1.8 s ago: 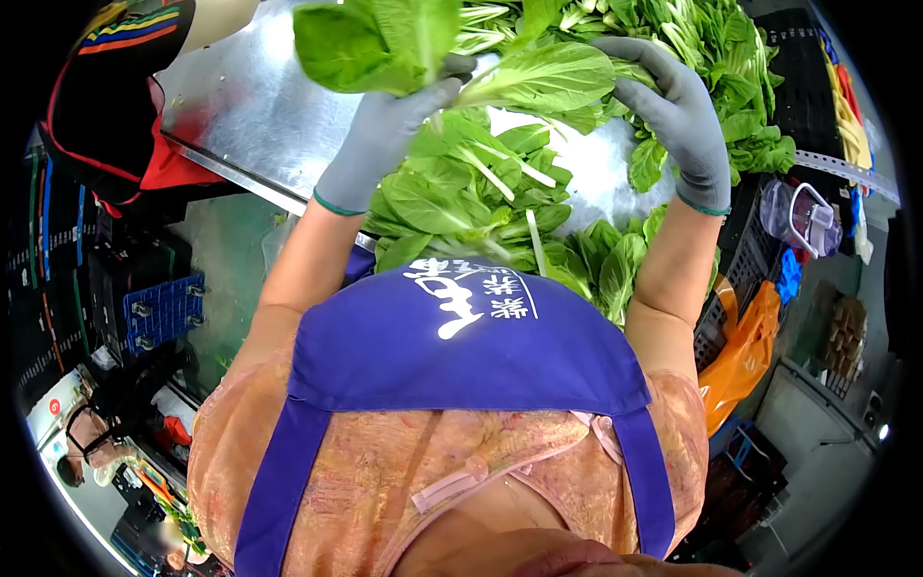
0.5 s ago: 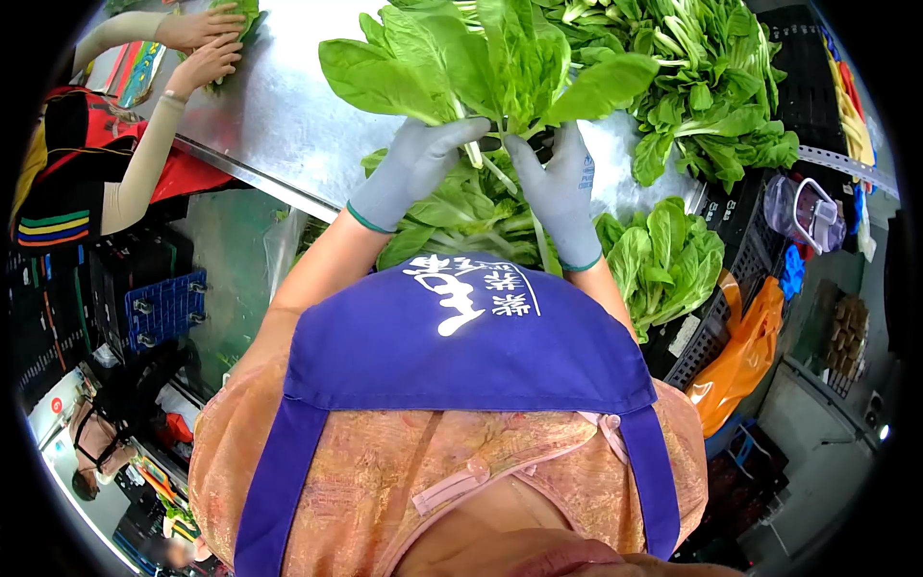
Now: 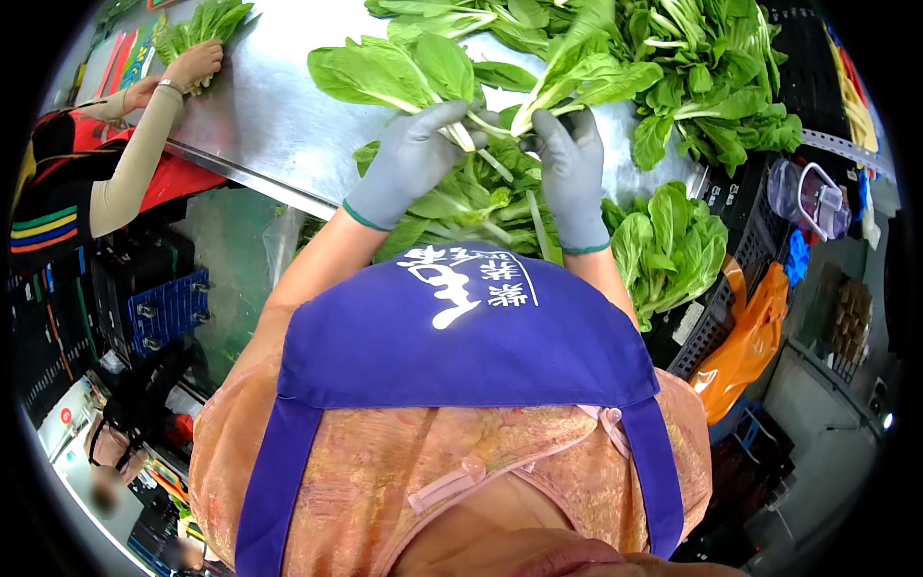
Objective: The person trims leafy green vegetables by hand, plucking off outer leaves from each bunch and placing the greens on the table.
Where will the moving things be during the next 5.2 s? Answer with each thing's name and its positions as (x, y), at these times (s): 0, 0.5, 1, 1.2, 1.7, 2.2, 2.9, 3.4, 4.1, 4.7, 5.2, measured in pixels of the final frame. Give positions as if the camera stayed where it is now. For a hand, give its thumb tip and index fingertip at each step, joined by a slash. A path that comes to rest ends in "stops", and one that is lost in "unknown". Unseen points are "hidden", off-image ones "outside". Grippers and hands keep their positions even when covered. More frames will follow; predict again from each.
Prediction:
bunch of leafy greens: (397, 79) (406, 63) (419, 65) (395, 64) (391, 67) (317, 79) (320, 73) (379, 62) (335, 67) (295, 61) (323, 78)
small bok choy plant: (574, 75) (498, 62) hidden hidden hidden hidden hidden hidden hidden hidden hidden
broad-leaved bok choy plant: hidden hidden hidden hidden hidden (423, 24) (473, 2) (517, 33) (527, 42) (419, 39) (531, 48)
single green leaf with white stalk: hidden hidden (562, 57) (621, 101) (590, 112) hidden hidden hidden hidden hidden hidden
left hand: (451, 106)/(471, 98) (462, 126)/(491, 104) (477, 125)/(495, 96) (463, 101)/(471, 71) (479, 110)/(490, 86) (403, 98)/(411, 71) (415, 102)/(413, 95) (463, 110)/(472, 90) (437, 108)/(440, 94) (406, 69)/(415, 43) (437, 102)/(433, 92)
right hand: (544, 110)/(547, 96) (505, 130)/(527, 101) (513, 124)/(543, 80) (540, 116)/(557, 93) (527, 115)/(530, 113) (505, 66)/(507, 51) (503, 57)/(514, 62) (495, 89)/(498, 99) (501, 111)/(507, 109) (521, 139)/(532, 105) (511, 117)/(514, 110)

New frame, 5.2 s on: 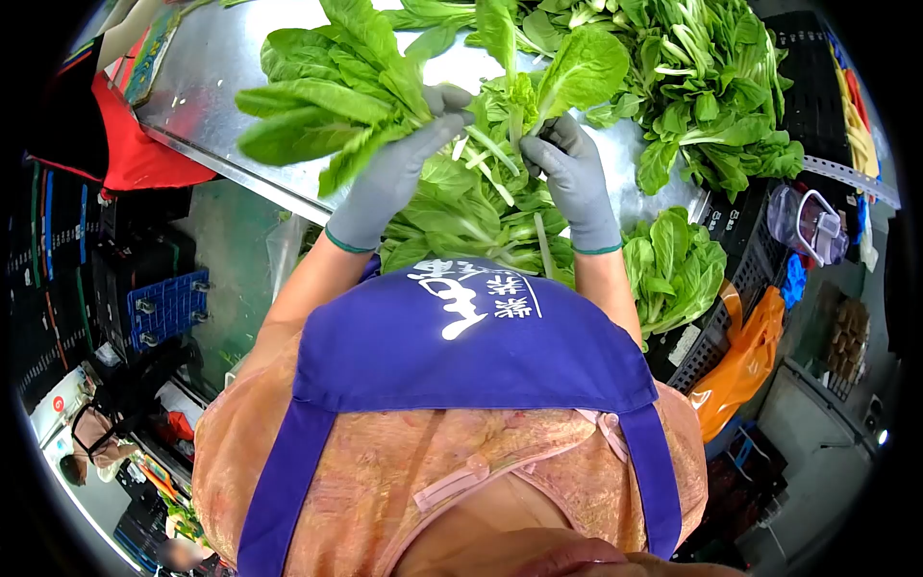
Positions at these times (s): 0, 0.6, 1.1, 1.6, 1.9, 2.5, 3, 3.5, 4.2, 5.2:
bunch of leafy greens: (343, 94) (360, 76) (403, 74) (379, 82) (427, 88) (332, 85) (331, 86) (323, 89) (374, 75) (382, 76)
broad-leaved bok choy plant: (551, 79) (546, 92) (542, 102) (548, 95) (528, 90) hidden hidden hidden hidden hidden
slender bok choy plant: hidden hidden hidden hidden hidden (500, 36) (446, 22) (445, 51) (466, 88) (508, 75)
left hand: (455, 126)/(452, 115) (469, 121)/(479, 99) (480, 145)/(479, 134) (480, 139)/(493, 118) (487, 155)/(500, 136) (401, 124)/(409, 105) (401, 132)/(399, 119) (395, 125)/(398, 114) (456, 122)/(457, 112) (454, 133)/(455, 114)
right hand: (524, 142)/(527, 135) (523, 146)/(522, 136) (524, 141)/(531, 125) (530, 138)/(530, 128) (509, 144)/(510, 148) (497, 98)/(500, 80) (511, 29)/(503, 17) (528, 47)/(518, 47) (475, 141)/(484, 121) (471, 144)/(479, 128)

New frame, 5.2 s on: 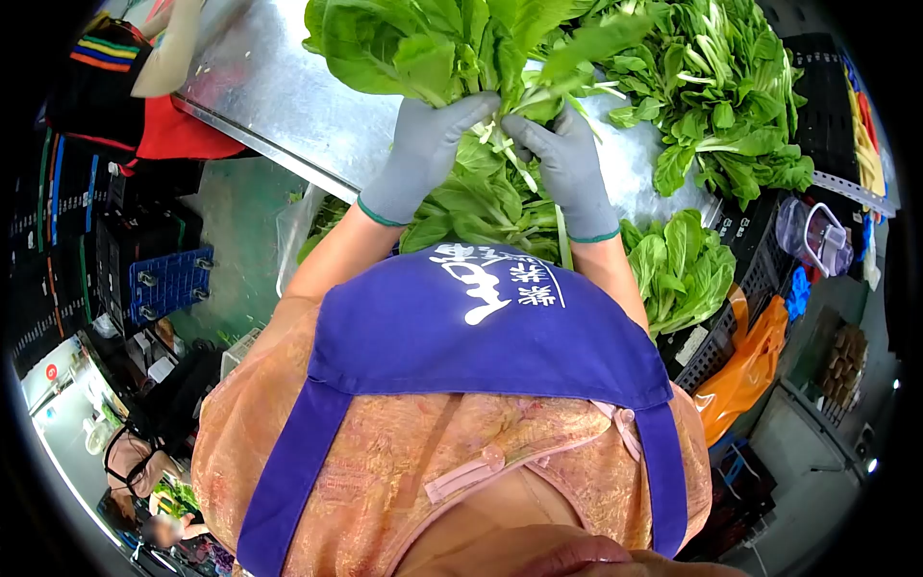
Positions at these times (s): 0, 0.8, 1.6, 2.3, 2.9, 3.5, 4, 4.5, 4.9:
bunch of leafy greens: (425, 50) (369, 46) (400, 48) (408, 52) (499, 68) (475, 63) (472, 61) (479, 61) (493, 65)
slender bok choy plant: (548, 61) (505, 99) (522, 94) (562, 71) (561, 84) (557, 64) (557, 66) hidden hidden
left hand: (490, 111)/(492, 94) (453, 103)/(455, 69) (468, 112)/(488, 83) (483, 112)/(493, 90) (522, 135)/(537, 117) (519, 126)/(513, 113) (511, 124)/(512, 111) (519, 139)/(516, 123) (516, 154)/(511, 138)
right hand: (507, 123)/(514, 111) (533, 183)/(551, 146) (523, 154)/(532, 152) (539, 128)/(529, 114) (537, 119)/(535, 113) (541, 106)/(541, 107) (548, 115)/(541, 109) (531, 120)/(535, 111) (553, 104)/(563, 85)

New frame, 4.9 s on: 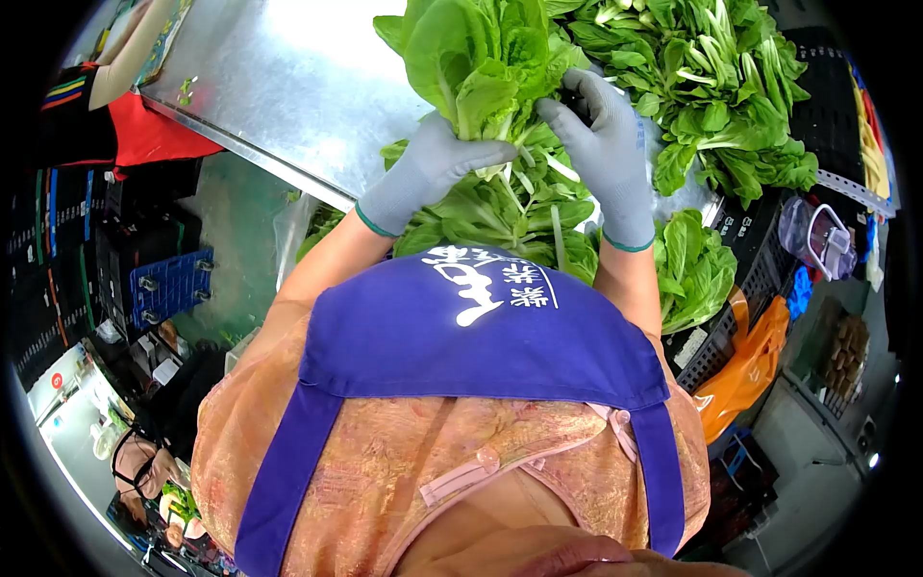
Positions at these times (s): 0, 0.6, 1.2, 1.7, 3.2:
bunch of leafy greens: (480, 69) (486, 84) (478, 84) (254, 33) (270, 57)
left hand: (507, 162)/(502, 144) (493, 176)/(499, 167) (488, 164)/(501, 156) (256, 72)/(239, 66) (515, 73)/(510, 43)
right hand: (546, 109)/(556, 87) (564, 115)/(556, 102) (562, 119)/(556, 103) (597, 137)/(593, 129) (541, 85)/(537, 78)

